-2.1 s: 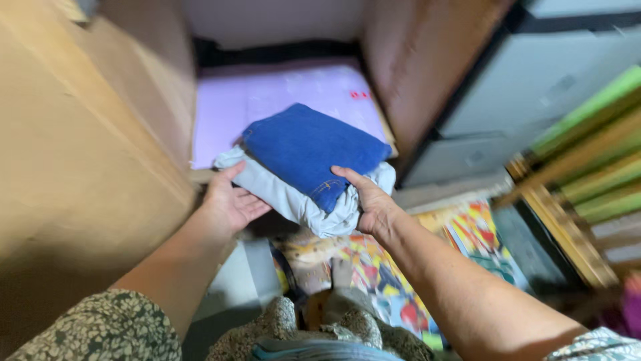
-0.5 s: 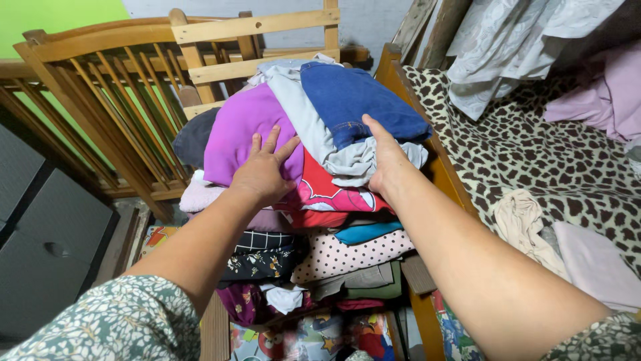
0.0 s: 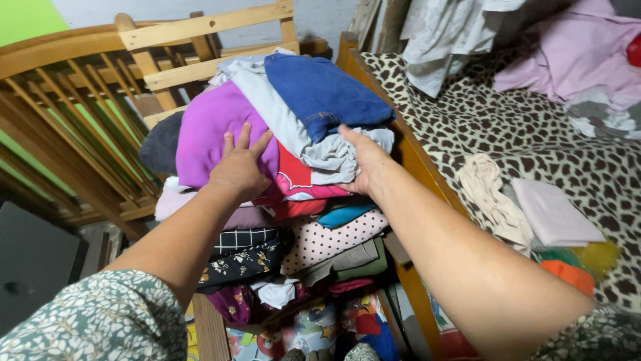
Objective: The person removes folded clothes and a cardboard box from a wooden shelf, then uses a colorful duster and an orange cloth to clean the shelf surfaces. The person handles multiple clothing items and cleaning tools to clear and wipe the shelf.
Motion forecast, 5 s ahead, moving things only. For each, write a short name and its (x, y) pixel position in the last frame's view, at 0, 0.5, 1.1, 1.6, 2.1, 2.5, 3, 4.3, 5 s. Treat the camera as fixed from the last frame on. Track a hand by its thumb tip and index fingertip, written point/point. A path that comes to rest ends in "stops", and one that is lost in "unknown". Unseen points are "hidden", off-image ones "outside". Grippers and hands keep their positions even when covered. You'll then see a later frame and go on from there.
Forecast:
folded blue jeans and light grey garment: (316, 112) (333, 91) (333, 91) (333, 91) (333, 91) (333, 91) hidden hidden hidden
red, green and yellow duster: (576, 261) (576, 261) outside (408, 173) (105, 296) outside outside outside outside
orange cloth: (568, 276) (568, 276) outside (454, 244) outside outside outside outside outside
left hand: (268, 182)/(271, 131) (318, 181)/(303, 138) (538, 253)/(511, 232) (432, 238)/(436, 228) outside outside outside outside outside
right hand: (337, 125)/(325, 143) (546, 264)/(594, 275) (574, 306)/(587, 317) (464, 293)/(486, 266) (226, 330)/(235, 313) outside outside outside outside

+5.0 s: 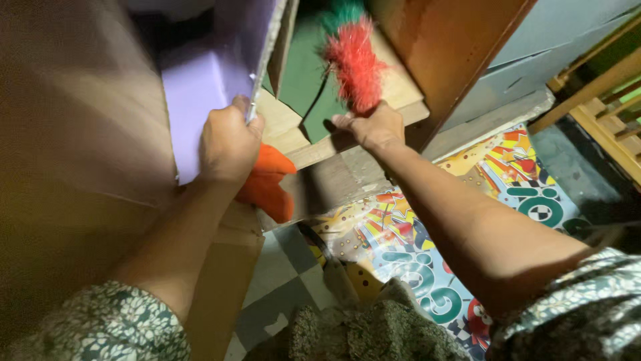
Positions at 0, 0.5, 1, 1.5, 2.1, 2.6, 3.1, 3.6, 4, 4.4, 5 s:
red, green and yellow duster: (351, 48) (364, 55) (329, 62) (389, 104) (387, 131) (387, 104) (387, 54) (366, 162) (431, 223) (448, 233) (434, 192)
orange cloth: (266, 180) (264, 174) (281, 158) (285, 169) (307, 192) (294, 185) (273, 133) (294, 214) (319, 286) (348, 323) (305, 338)
flattened purple cardboard box: (235, 75) (220, 78) (246, 60) (310, 71) (318, 78) (310, 80) (254, 12) (307, 96) (328, 162) (354, 234) (293, 305)
dark green cloth: (312, 85) (312, 85) (312, 85) (279, 68) (235, 45) (237, 43) (304, 42) (232, 60) (262, 92) (284, 185) (371, 342)
left hand: (258, 111)/(247, 104) (250, 104)/(239, 103) (272, 93)/(261, 93) (312, 127)/(303, 104) (333, 142)/(318, 103) (309, 123)/(307, 98) (260, 71)/(244, 26) (297, 161)/(295, 117) (324, 217)/(327, 176) (342, 275)/(340, 241) (258, 318)/(261, 314)
right hand: (346, 119)/(370, 110) (375, 117)/(392, 120) (336, 123)/(343, 110) (385, 115)/(394, 111) (371, 113)/(375, 113) (391, 117)/(386, 124) (407, 116)/(408, 114) (408, 196)/(409, 204) (440, 232)/(443, 237) (464, 262)/(471, 264) (506, 270)/(503, 258)

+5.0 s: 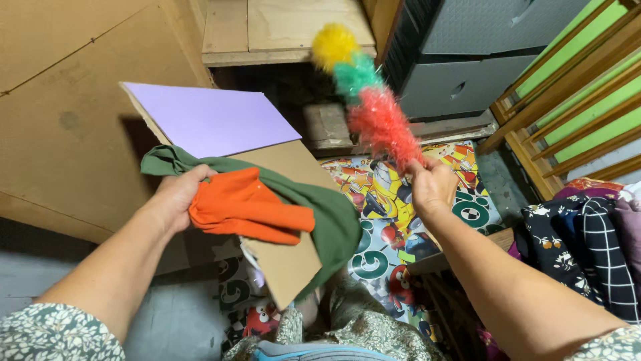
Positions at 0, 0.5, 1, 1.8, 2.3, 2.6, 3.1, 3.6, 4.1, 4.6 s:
red, green and yellow duster: (369, 100) (354, 69) (356, 44) (322, 1) (295, 51) (317, 59) (406, 91) (603, 101) outside outside
orange cloth: (248, 207) (250, 188) (217, 200) (221, 167) (216, 168) (229, 171) (300, 161) (458, 142) outside outside
flattened purple cardboard box: (245, 158) (241, 106) (265, 123) (268, 110) (270, 117) (280, 116) (328, 128) (524, 74) outside outside
dark green cloth: (301, 201) (317, 171) (242, 179) (264, 152) (253, 154) (267, 155) (324, 146) (497, 99) outside outside
left hand: (214, 173)/(216, 177) (212, 144)/(225, 149) (236, 147)/(227, 142) (235, 130)/(227, 125) (235, 132)/(231, 127) (248, 136)/(240, 129) (319, 121)/(309, 112) (471, 76)/(457, 62) outside outside
right hand: (410, 166)/(412, 165) (394, 112)/(395, 115) (366, 104)/(372, 112) (331, 28)/(343, 46) (354, 68)/(358, 74) (367, 110)/(372, 107) (412, 166)/(410, 184) (549, 189)/(545, 187) outside outside

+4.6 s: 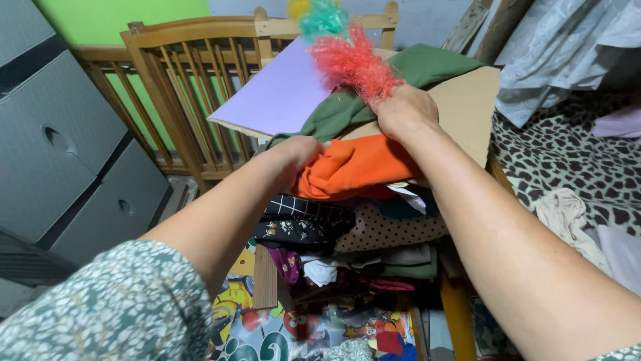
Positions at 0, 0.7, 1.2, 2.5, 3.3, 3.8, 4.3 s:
red, green and yellow duster: (343, 52) (313, 69) (124, 154) outside outside outside outside
orange cloth: (353, 168) (280, 237) (194, 278) outside outside outside outside
flattened purple cardboard box: (351, 110) (390, 110) (369, 103) hidden hidden hidden hidden
dark green cloth: (386, 85) (404, 80) (404, 80) hidden hidden hidden hidden
left hand: (338, 142)/(357, 151) (314, 178)/(312, 197) (150, 230)/(177, 240) outside outside outside outside
right hand: (368, 90)/(386, 89) (349, 98)/(372, 94) (230, 172)/(231, 164) (3, 302)/(14, 297) outside outside (39, 357)/(60, 355)

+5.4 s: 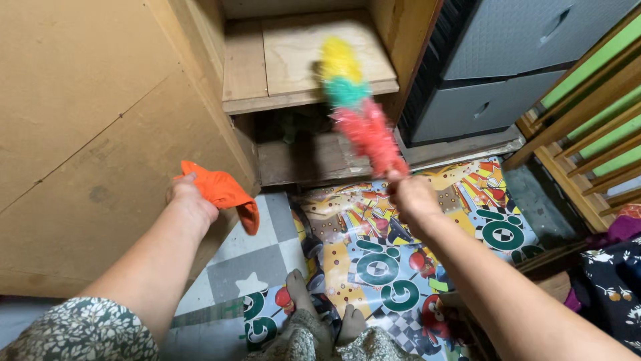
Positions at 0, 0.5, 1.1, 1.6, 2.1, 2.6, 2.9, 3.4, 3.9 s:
red, green and yellow duster: (358, 110) (399, 130) (275, 140) (356, 133) (348, 85) (334, 95) (294, 109) (377, 9) (394, 15)
orange cloth: (220, 192) (227, 183) (233, 181) (232, 176) (240, 156) (223, 180) (230, 140) (221, 126) (236, 124)
left hand: (193, 170)/(215, 166) (196, 169)/(223, 169) (205, 161)/(229, 160) (207, 154)/(223, 153) (223, 137)/(231, 139) (207, 155)/(207, 138) (225, 131)/(235, 124) (206, 133)/(239, 110) (228, 122)/(240, 110)
right hand: (390, 168)/(386, 189) (384, 186)/(378, 206) (349, 180)/(355, 203) (370, 184)/(374, 210) (386, 145)/(381, 165) (397, 138)/(398, 141) (359, 140)/(365, 145) (404, 70)/(407, 72) (405, 94)/(411, 95)

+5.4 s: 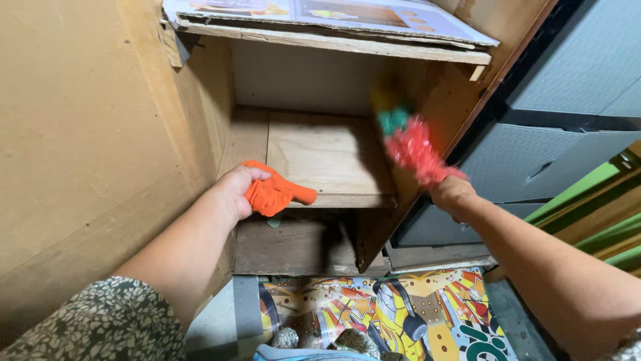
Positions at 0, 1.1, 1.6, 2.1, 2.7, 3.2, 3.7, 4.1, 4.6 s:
red, green and yellow duster: (406, 135) (375, 194) (390, 173) (377, 184) (395, 154) (360, 159) (311, 174) (379, 162) (288, 184)
orange cloth: (274, 192) (265, 190) (268, 186) (273, 188) (269, 176) (259, 173) (253, 190) (252, 185) (245, 188)
left hand: (264, 174)/(270, 171) (253, 171)/(262, 169) (258, 168)/(268, 169) (265, 170)/(273, 172) (258, 154)/(265, 152) (249, 155)/(259, 157) (245, 169)/(259, 171) (241, 168)/(251, 168) (236, 169)/(247, 170)
right hand: (418, 182)/(430, 186) (398, 204)/(404, 216) (421, 186)/(427, 194) (391, 226)/(395, 240) (411, 179)/(417, 188) (389, 189)/(394, 197) (367, 210)/(370, 205) (392, 211)/(396, 221) (322, 233)/(329, 254)

